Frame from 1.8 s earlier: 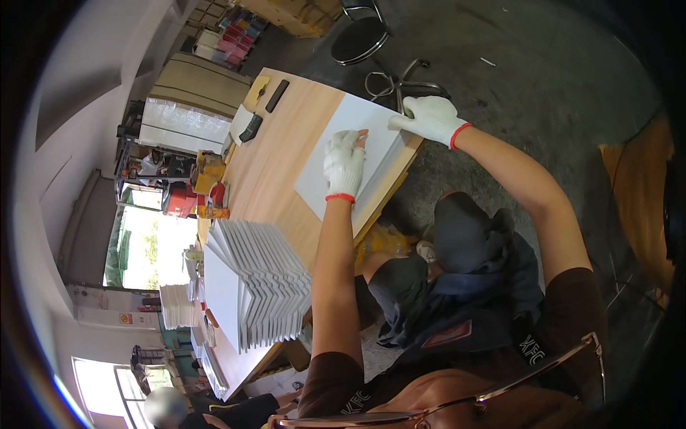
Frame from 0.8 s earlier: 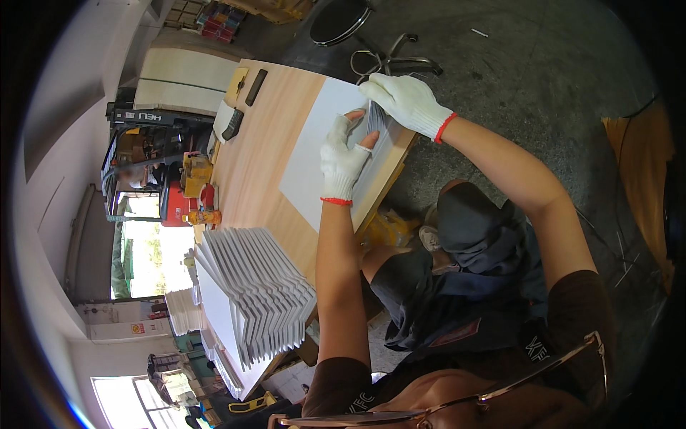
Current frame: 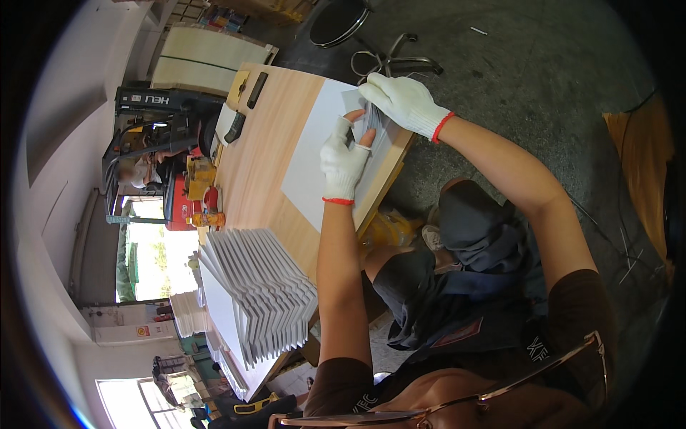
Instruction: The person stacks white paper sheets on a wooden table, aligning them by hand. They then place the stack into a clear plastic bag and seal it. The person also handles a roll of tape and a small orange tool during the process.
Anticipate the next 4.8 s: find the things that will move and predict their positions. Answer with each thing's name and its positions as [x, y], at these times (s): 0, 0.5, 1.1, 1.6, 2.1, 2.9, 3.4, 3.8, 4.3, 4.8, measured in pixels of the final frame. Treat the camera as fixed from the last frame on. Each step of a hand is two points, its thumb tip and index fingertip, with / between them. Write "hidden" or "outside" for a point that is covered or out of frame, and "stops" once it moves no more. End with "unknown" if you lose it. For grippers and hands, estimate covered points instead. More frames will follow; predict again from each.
fanned batch of white paper sheets: [322, 159] [327, 157] [324, 161] [334, 161] [334, 161] [334, 149] stops
left hand: [372, 135]/[359, 115] [368, 134]/[362, 114] [356, 126]/[358, 110] [374, 134]/[363, 117] [373, 133]/[367, 113] [370, 117]/[361, 104] [373, 129]/[368, 111] [365, 122]/[362, 107] stops

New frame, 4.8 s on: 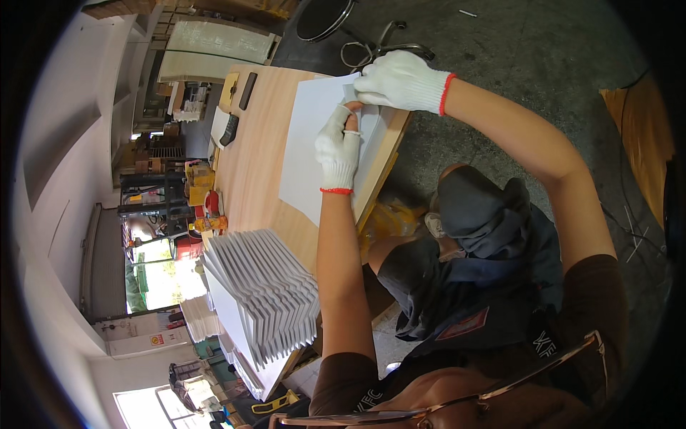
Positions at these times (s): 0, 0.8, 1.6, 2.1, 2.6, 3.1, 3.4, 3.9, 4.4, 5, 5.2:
left hand: [352, 115]/[356, 104] [358, 115]/[355, 97] [363, 121]/[359, 108] [366, 122]/[358, 108] [360, 124]/[356, 102] [357, 113]/[351, 98] [357, 117]/[351, 105] [351, 116]/[354, 102] [361, 120]/[354, 107] [368, 125]/[356, 107] [366, 124]/[354, 108]
right hand: [363, 96]/[371, 89] [364, 84]/[383, 88] [365, 87]/[376, 95] [365, 88]/[376, 95] [381, 100]/[395, 93] [379, 104]/[394, 96] [364, 96]/[372, 89] [360, 88]/[364, 92] stops

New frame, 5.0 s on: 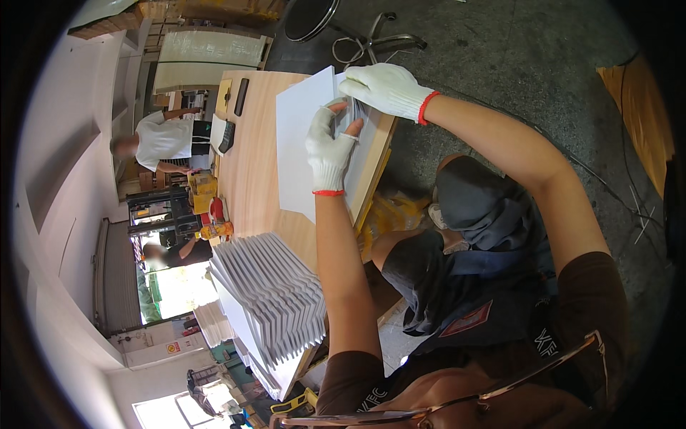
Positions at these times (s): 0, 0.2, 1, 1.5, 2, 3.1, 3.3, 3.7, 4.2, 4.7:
left hand: [359, 123]/[345, 106] [357, 123]/[344, 107] [357, 121]/[346, 107] [348, 120]/[342, 103] [340, 116]/[345, 105] [349, 118]/[342, 97] [342, 118]/[345, 101] [352, 120]/[348, 107] stops
right hand: [349, 87]/[356, 88] [349, 86]/[356, 89] [348, 83]/[359, 88] [359, 78]/[376, 76] [350, 87]/[356, 88] [357, 78]/[375, 75] [364, 93]/[371, 84] [352, 88]/[363, 89] [351, 88]/[364, 89] [343, 87]/[349, 110]

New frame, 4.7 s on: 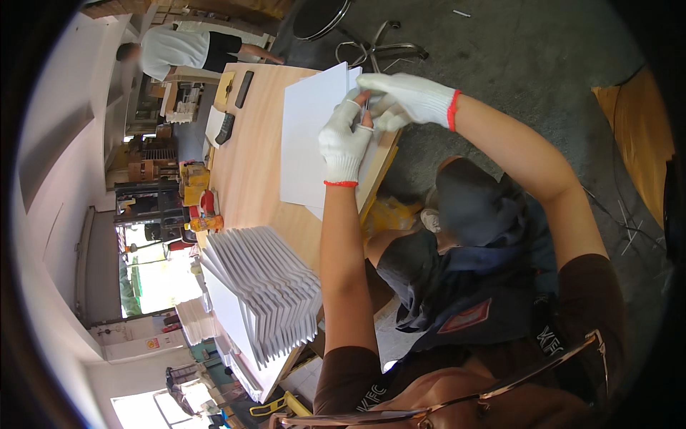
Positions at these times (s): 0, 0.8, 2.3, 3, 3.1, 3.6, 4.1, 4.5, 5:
fanned batch of white paper sheets: [315, 137] [348, 154] [215, 308] [213, 298] stops
left hand: [366, 115]/[357, 96] [336, 236]/[363, 205] [226, 321]/[225, 316] [258, 365]/[245, 337] [301, 304]/[275, 279] [348, 110]/[345, 103] [353, 110]/[351, 99] [358, 113]/[346, 94] [362, 113]/[352, 96]
right hand: [360, 80]/[361, 104] [411, 120]/[420, 130] [461, 172]/[445, 179] [456, 134]/[447, 145] [418, 92]/[413, 103] [363, 91]/[375, 79] [349, 74]/[366, 81] stops

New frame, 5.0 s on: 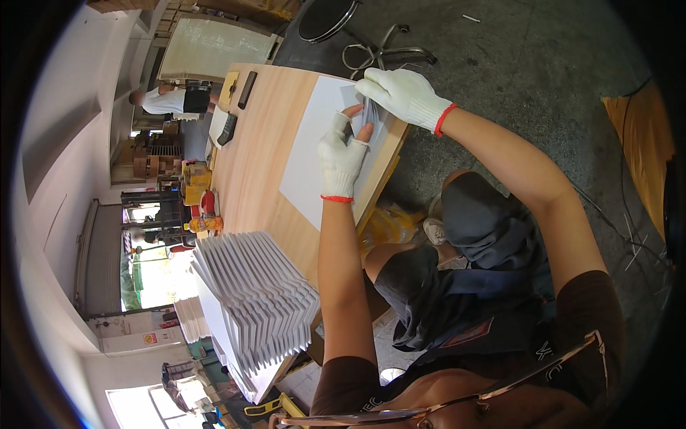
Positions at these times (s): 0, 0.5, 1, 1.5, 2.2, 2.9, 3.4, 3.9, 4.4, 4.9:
left hand: [370, 128]/[360, 109] [360, 124]/[357, 106] [369, 129]/[358, 106] [356, 125]/[358, 109] [371, 130]/[359, 111] [364, 116]/[355, 99] [365, 124]/[360, 109] [368, 124]/[360, 106] [369, 125]/[362, 107] [362, 122]/[362, 107]
right hand: [363, 86]/[375, 92] [362, 87]/[375, 91] [362, 89]/[375, 94] [374, 100]/[383, 89] [364, 91]/[375, 94] [378, 102]/[394, 90] [364, 85]/[374, 90] stops

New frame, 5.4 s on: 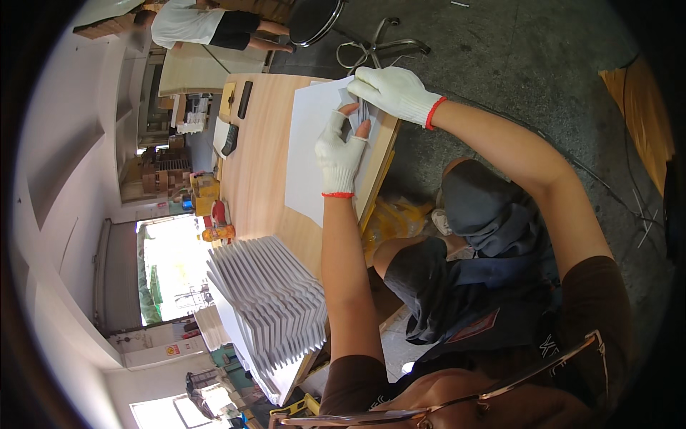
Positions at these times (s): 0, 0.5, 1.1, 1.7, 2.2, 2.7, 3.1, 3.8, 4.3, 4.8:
right hand: [356, 87]/[367, 91] [373, 98]/[379, 86] [363, 90]/[373, 90] [362, 82]/[374, 75] [382, 131]/[372, 112] [375, 102]/[391, 90] [351, 96]/[362, 90] [358, 89]/[362, 91] stops

